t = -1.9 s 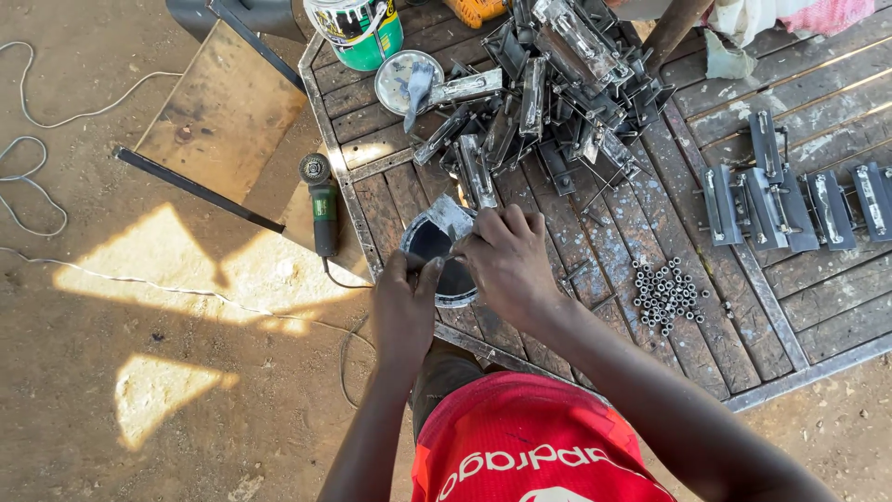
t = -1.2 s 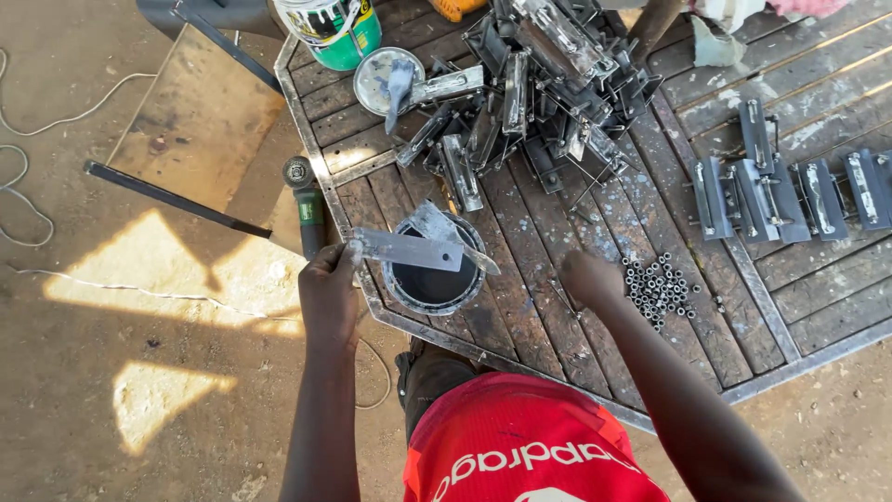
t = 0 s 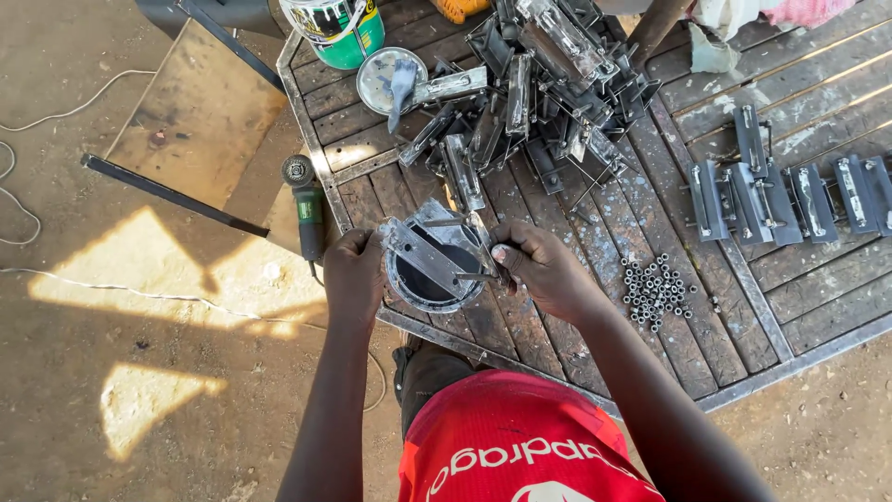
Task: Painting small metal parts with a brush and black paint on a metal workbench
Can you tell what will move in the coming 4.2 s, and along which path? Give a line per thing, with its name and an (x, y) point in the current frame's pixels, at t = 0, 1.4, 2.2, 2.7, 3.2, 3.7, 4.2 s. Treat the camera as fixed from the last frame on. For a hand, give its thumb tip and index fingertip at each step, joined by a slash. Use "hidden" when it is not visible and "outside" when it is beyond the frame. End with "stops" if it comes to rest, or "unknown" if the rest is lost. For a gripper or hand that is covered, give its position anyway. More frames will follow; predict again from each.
grey metal bracket plate: (425, 258) (429, 260) (427, 263) (424, 263) (436, 267) (436, 260) (444, 261)
metal plate with two bolts: (482, 251) (470, 265) (466, 267) (457, 273) (454, 268) (452, 263) (461, 272)
left hand: (379, 234)/(386, 245) (380, 237)/(388, 250) (380, 240)/(387, 257) (376, 243)/(379, 258) (388, 240)/(395, 256) (405, 233)/(417, 246) (403, 234)/(410, 253)
right hand: (498, 249)/(486, 250) (487, 264)/(475, 260) (486, 271)/(476, 267) (476, 281)/(475, 280) (472, 260)/(448, 236) (461, 267)/(450, 248) (493, 249)/(500, 223)

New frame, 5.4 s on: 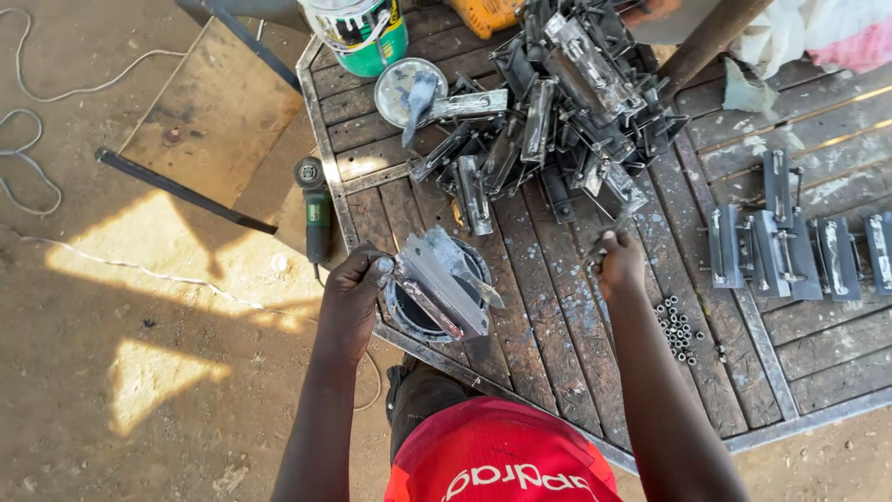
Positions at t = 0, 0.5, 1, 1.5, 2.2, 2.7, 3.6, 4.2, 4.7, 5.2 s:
grey metal bracket plate: (446, 284) (464, 290) (457, 298) (459, 304) (455, 309) (460, 291) (480, 292) (476, 283) (384, 249) (343, 268)
metal plate with two bolts: (428, 300) (447, 304) (443, 311) (446, 315) (445, 323) hidden hidden hidden hidden hidden
metal plate with two bolts: (599, 251) (547, 288) (523, 296) (509, 310) (479, 311) (485, 300) hidden hidden hidden hidden
left hand: (386, 255)/(390, 264) (417, 250)/(419, 262) (414, 257)/(418, 265) (415, 257)/(418, 268) (427, 263)/(432, 273) (427, 250)/(435, 258) (477, 324)/(471, 279) (492, 288)/(471, 253) (386, 247)/(360, 251) (343, 259)/(330, 268)
right hand: (611, 235)/(613, 229) (559, 290)/(543, 275) (534, 297)/(513, 294) (525, 298)/(506, 289) (486, 316)/(487, 308) (459, 328)/(490, 281) (495, 325)/(492, 282) (498, 288)/(474, 258) (479, 294)/(500, 276) (490, 286)/(497, 277)

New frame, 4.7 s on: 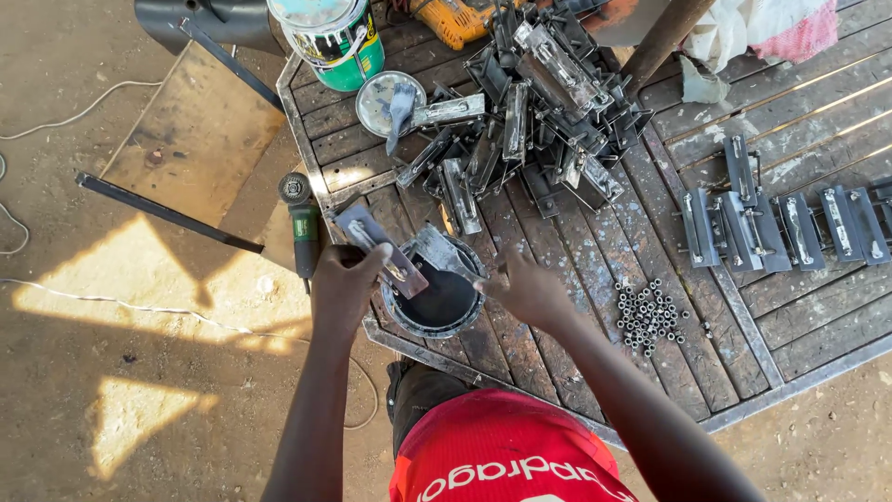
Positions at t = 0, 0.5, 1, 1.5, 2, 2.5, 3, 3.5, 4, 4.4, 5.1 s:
paint brush: (454, 264) (458, 257) (482, 254) (444, 269) (418, 287) (445, 273) (488, 273) (487, 267) (480, 268) (480, 268) (510, 268)
grey metal bracket plate: (382, 251) (342, 274) (328, 284) (316, 288) (312, 287) (328, 276) (362, 265) (371, 262) (374, 257) (372, 256) (382, 261)
left hand: (385, 248)/(358, 256) (342, 263)/(329, 275) (327, 275)/(315, 291) (313, 282)/(301, 299) (309, 283)/(295, 294) (328, 276)/(313, 288) (355, 263)/(337, 275) (370, 258)/(348, 273) (383, 250)/(364, 267) stops
right hand: (477, 288)/(495, 270) (486, 282)/(492, 273) (510, 225)/(510, 212) (448, 268)/(453, 250) (412, 290)/(415, 275) (448, 275)/(457, 267) (507, 273)/(502, 264) (500, 268)/(494, 257) (492, 269)/(487, 261) (500, 269)/(498, 256) (526, 273)/(526, 259)

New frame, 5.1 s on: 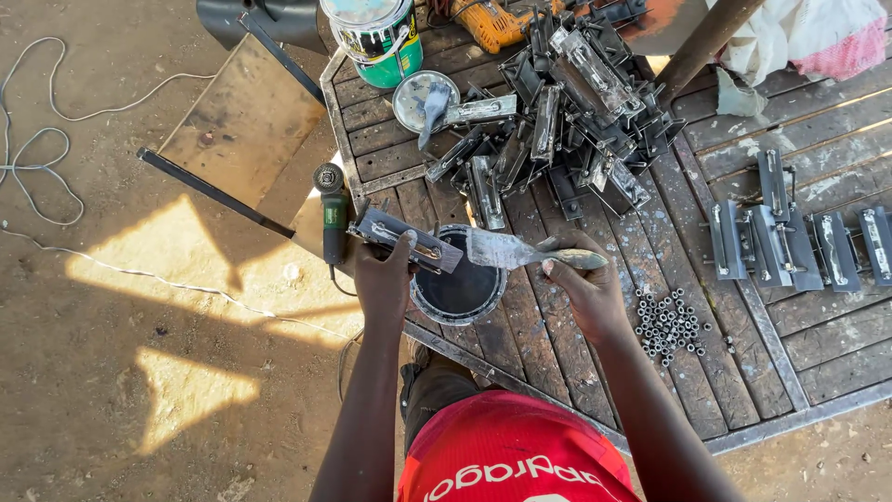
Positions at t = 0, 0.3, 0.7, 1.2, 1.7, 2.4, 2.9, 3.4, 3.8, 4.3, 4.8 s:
paint brush: (531, 254) (515, 268) (524, 254) (535, 256) (559, 248) (536, 272) (545, 279) (568, 272) (538, 254) (483, 253) (477, 245)
grey metal bracket plate: (408, 241) (419, 245) (425, 246) (411, 241) (402, 236) (429, 274) (434, 270) (427, 265) (410, 256) (402, 280) (424, 270)
left hand: (411, 232)/(390, 243) (424, 242)/(398, 255) (432, 243)/(405, 255) (412, 231)/(398, 249) (409, 243)/(381, 228) (434, 310)/(417, 270) (438, 303)/(422, 261) (428, 298)/(411, 258) (423, 276)/(398, 244) (408, 285)/(384, 282) (428, 268)/(405, 270)
right hand: (547, 260)/(547, 247) (525, 280)/(521, 268) (533, 255)/(530, 245) (547, 263)/(546, 255) (573, 256)/(577, 247) (572, 256)/(568, 259) (575, 259)/(574, 262) (597, 260)/(596, 263) (557, 283)/(546, 265) (501, 303)/(487, 272) (489, 293)/(500, 266)

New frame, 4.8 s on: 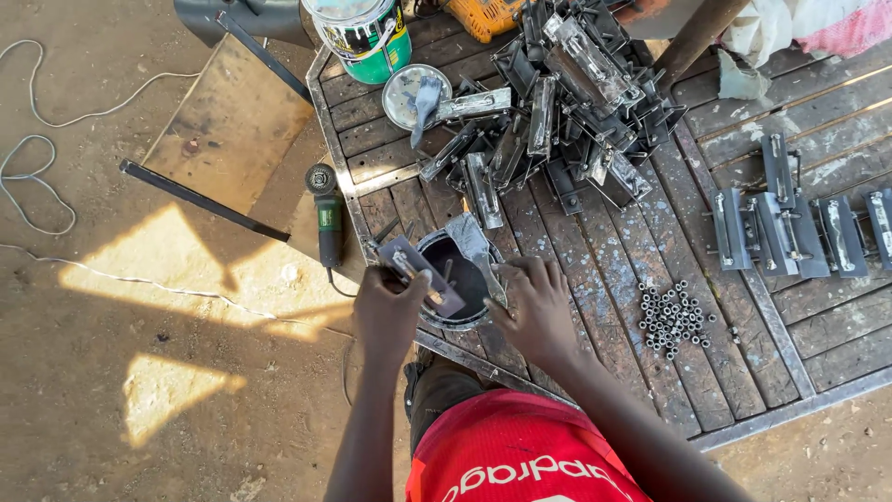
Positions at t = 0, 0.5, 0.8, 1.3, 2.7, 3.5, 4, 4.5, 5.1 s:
grey metal bracket plate: (421, 276) (509, 209) (567, 190) (662, 179) (750, 163) stops
unpainted metal bracket assembly: hidden hidden hidden hidden (668, 150) (567, 227) (562, 290) stops
left hand: (425, 277)/(402, 278) (512, 201)/(490, 223) (593, 169)/(560, 191) (710, 171)/(660, 197) (679, 133)/(671, 143) (561, 237)/(560, 243) (560, 280)/(558, 281) (563, 289)/(551, 281) (565, 294)/(546, 278)
right hand: (488, 299)/(499, 270) (517, 248)/(528, 222) (581, 215)/(594, 190) (680, 209)/(695, 185) (688, 129)/(723, 99) (569, 250)/(585, 237) (567, 302)/(566, 304) (562, 315)/(560, 311) (578, 307)/(588, 297)

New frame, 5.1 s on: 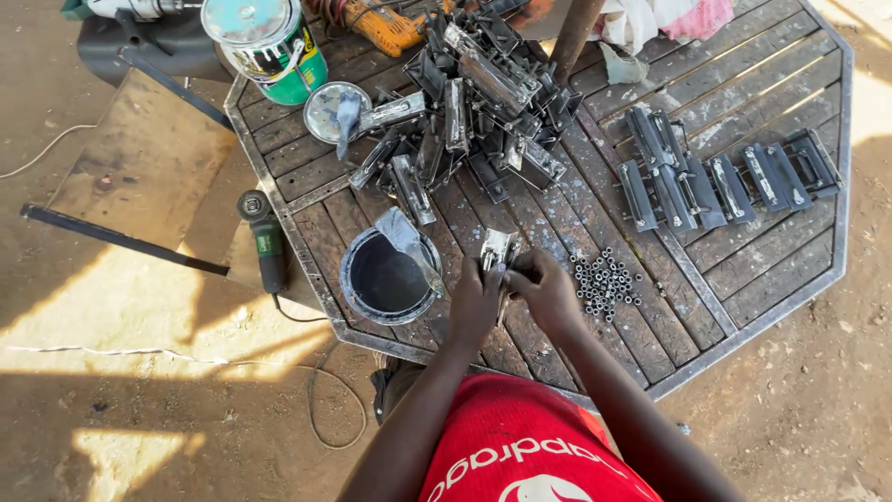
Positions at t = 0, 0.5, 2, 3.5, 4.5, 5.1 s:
unpainted metal bracket assembly: (496, 268) (498, 265) (509, 274) (503, 289) (495, 279) (497, 258)
left hand: (496, 268)/(479, 257) (492, 261)/(488, 259) (498, 255)/(486, 250) (490, 263)/(481, 263) (485, 247)/(481, 250) (470, 235)/(459, 237)
right hand: (510, 277)/(518, 268) (517, 266)/(526, 244) (512, 244)/(515, 243) (513, 276)/(513, 268) (546, 250)/(540, 253) (513, 247)/(512, 240)

